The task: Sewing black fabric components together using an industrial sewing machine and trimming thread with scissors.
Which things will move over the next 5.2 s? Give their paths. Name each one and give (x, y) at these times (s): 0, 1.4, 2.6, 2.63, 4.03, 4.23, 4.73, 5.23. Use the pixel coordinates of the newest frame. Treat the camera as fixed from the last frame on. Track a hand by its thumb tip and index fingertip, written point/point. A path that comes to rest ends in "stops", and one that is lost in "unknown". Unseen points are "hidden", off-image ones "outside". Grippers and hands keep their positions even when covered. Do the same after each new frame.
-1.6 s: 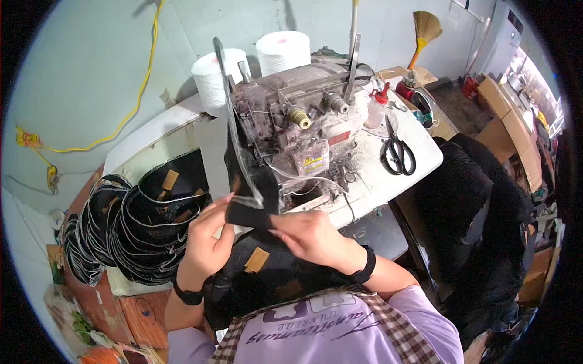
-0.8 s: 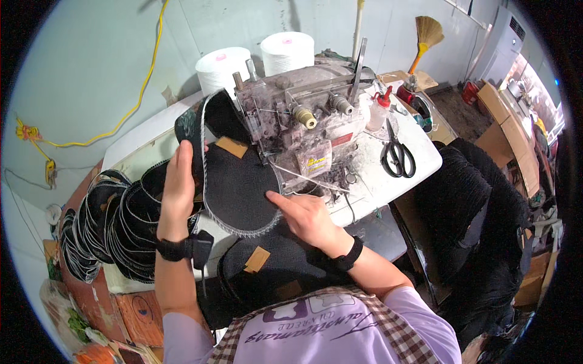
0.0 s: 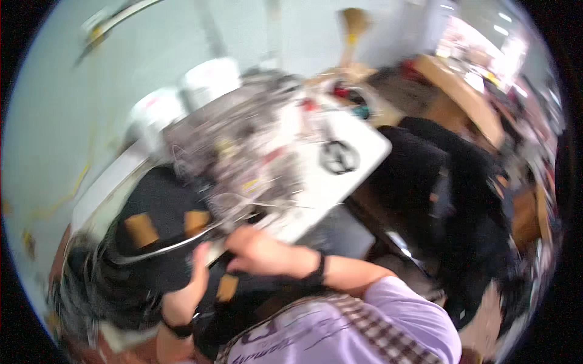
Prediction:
black embroidered fabric piece: (162, 227) (118, 247) (118, 247) (118, 247) (118, 247) (118, 247) hidden hidden
black embroidered fabric piece: (241, 291) (185, 249) (181, 217) (181, 218) (152, 246) (160, 247) (134, 238) (116, 250)
black embroidered fabric piece: hidden hidden (238, 292) (238, 292) (238, 292) (238, 292) (247, 289) (174, 237)
left hand: (210, 256)/(194, 243) (188, 262)/(156, 239) (185, 253)/(189, 235) (185, 254)/(189, 237) (191, 284)/(176, 266) (204, 262)/(193, 249) (143, 241)/(139, 256) (138, 235)/(156, 214)
right hand: (235, 268)/(229, 248) (229, 220)/(222, 205) (238, 249)/(220, 239) (237, 251)/(221, 242) (229, 230)/(213, 219) (235, 248)/(228, 232) (251, 254)/(244, 248) (232, 220)/(220, 211)

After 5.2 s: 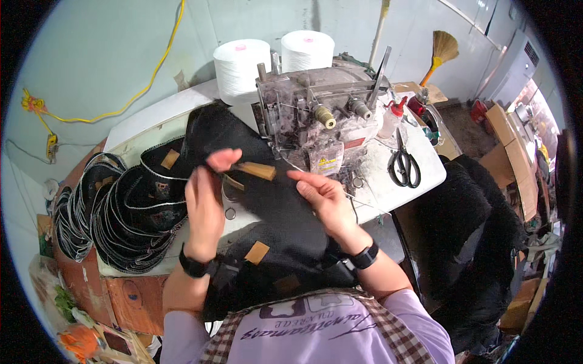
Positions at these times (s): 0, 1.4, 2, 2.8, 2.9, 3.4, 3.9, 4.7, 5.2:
black embroidered fabric piece: (255, 182) (306, 158) (240, 137) (210, 126) (187, 148) (179, 177) stops
black embroidered fabric piece: (273, 268) (273, 268) (273, 268) (289, 249) (291, 249) (261, 202) (220, 157) (270, 141) (254, 179)
left hand: (201, 167)/(226, 154) (222, 190)/(240, 184) (202, 137)/(204, 133) (212, 155)/(208, 161) (195, 171)/(185, 182) (214, 201)/(219, 172) (147, 171)/(159, 160) (235, 219)/(242, 199) (203, 158)/(219, 157)
right hand: (298, 188)/(289, 175) (290, 217)/(284, 200) (286, 204)/(275, 185) (289, 236)/(284, 217) (296, 229)/(290, 210) (300, 190)/(293, 173) (273, 195)/(261, 185) (286, 231)/(276, 215) (295, 215)/(286, 189)

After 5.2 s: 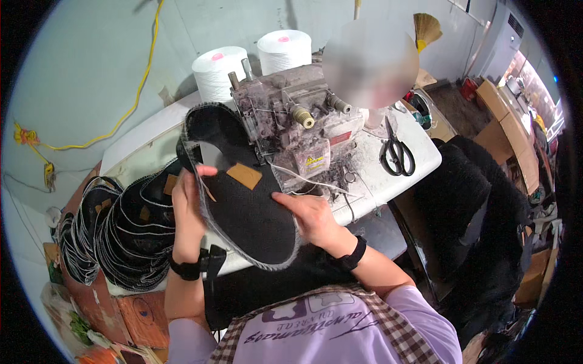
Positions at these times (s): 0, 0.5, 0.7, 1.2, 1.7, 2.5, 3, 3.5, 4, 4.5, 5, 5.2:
black embroidered fabric piece: (241, 187) (203, 151) (203, 200) (191, 152) (172, 163) stops
stack of black fabric pieces: (460, 202) (460, 202) (460, 202) (460, 202) (460, 202) (463, 204) (464, 210) (455, 205) (476, 214) (285, 298) (269, 288) (269, 289)
left hand: (191, 172)/(208, 168) (193, 180)/(187, 167) (236, 249)/(225, 226) (199, 160)/(193, 179) (161, 182)/(158, 189) (136, 230)/(116, 216) (177, 259)/(162, 247) (175, 258)/(165, 244) (174, 251)/(159, 243) (276, 334)/(243, 291) (263, 330)/(211, 294) (238, 338)/(205, 302)
right hand: (290, 217)/(277, 192) (277, 207)/(262, 186) (283, 203)/(269, 186) (399, 189)/(407, 179) (442, 198)/(458, 189) (477, 201)/(490, 189) (485, 202)/(496, 182) (458, 178)/(456, 162) (503, 209)/(502, 197) (295, 266)/(263, 258) (290, 340)/(264, 318) (255, 318)/(244, 305)

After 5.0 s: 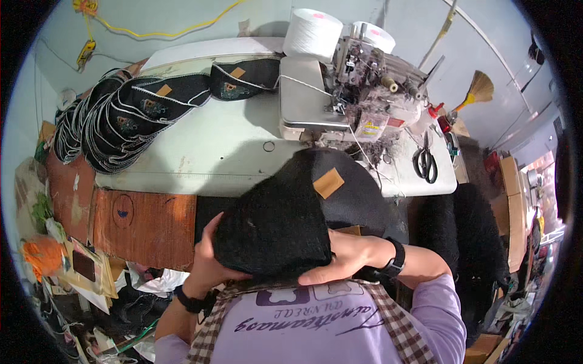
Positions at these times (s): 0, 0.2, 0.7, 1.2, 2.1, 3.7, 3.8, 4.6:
black embroidered fabric piece: (242, 79) (242, 79) (242, 79) (232, 96) (299, 90) (299, 90) (299, 90) hidden
stack of black fabric pieces: (296, 218) (288, 225) (275, 214) (282, 215) stops
black embroidered fabric piece: hidden hidden hidden (315, 206) (298, 84) (314, 69) (312, 68) (294, 80)
left hand: (253, 273)/(219, 212) (223, 273)/(205, 220) (277, 176)/(280, 171) (232, 131)/(233, 123) (232, 47)/(243, 51) (288, 53)/(291, 56) (287, 53)/(288, 56) (298, 108)/(293, 95)
right hand: (302, 280)/(277, 250) (269, 247)/(251, 235) (301, 209)/(306, 172) (336, 175)/(339, 169) (321, 135)/(310, 126) (333, 149)/(331, 127) (332, 147)/(330, 125) (296, 188)/(302, 161)

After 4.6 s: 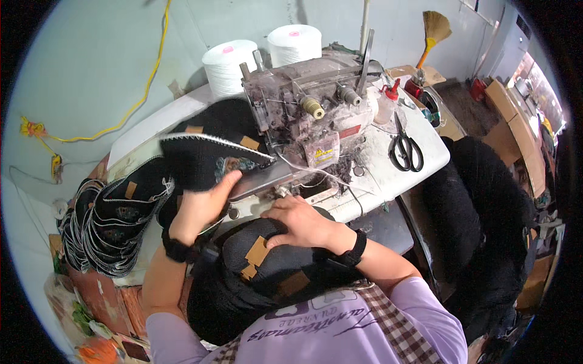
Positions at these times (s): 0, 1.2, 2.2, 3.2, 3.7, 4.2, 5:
black embroidered fabric piece: (217, 150) (190, 217) (190, 217) hidden hidden hidden hidden
black embroidered fabric piece: (278, 255) (221, 155) (278, 132) (207, 156) (213, 145) (175, 179) (183, 176)
black embroidered fabric piece: hidden (281, 262) (281, 262) (281, 262) (278, 261) (266, 178) (229, 190)
left hand: (236, 174)/(227, 160) (159, 132)/(178, 132) (237, 218)/(243, 202) (213, 191)/(201, 174) (235, 166)/(228, 157) (201, 206)/(192, 208) (194, 225)/(203, 212)
right hand: (272, 242)/(267, 214) (271, 194)/(259, 185) (282, 224)/(274, 210) (284, 188)/(272, 172) (296, 239)/(294, 223) (326, 167)/(328, 164) (275, 196)/(264, 184)

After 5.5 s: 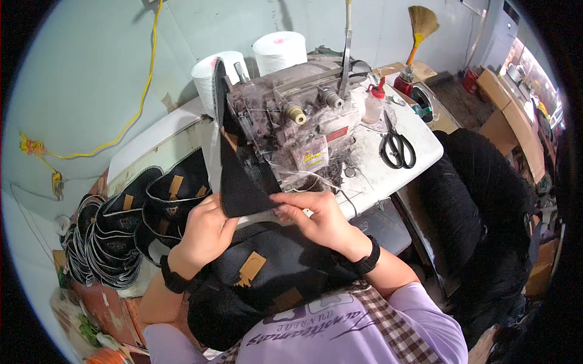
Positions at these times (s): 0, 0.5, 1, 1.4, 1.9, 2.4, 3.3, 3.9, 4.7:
black embroidered fabric piece: (241, 164) (257, 174) (211, 145) (209, 200) (184, 161) (170, 203) (170, 203) (170, 203) hidden
black embroidered fabric piece: (273, 268) (273, 268) (273, 268) (273, 268) (275, 265) (245, 190) (234, 165) (281, 158) (203, 188)
left hand: (231, 216)/(242, 201) (191, 181)/(221, 180) (177, 143)/(180, 143) (243, 228)/(239, 210) (192, 182)/(181, 193) (187, 169)/(211, 157) (245, 228)/(256, 214) (200, 184)/(229, 184) (221, 216)/(215, 205)
right hand: (284, 208)/(274, 198) (283, 214)/(274, 190) (275, 203)/(261, 187) (282, 199)/(283, 182) (295, 233)/(293, 226) (290, 192)/(280, 183) (288, 211)/(276, 200) (285, 212)/(280, 200) (279, 193)/(267, 180)

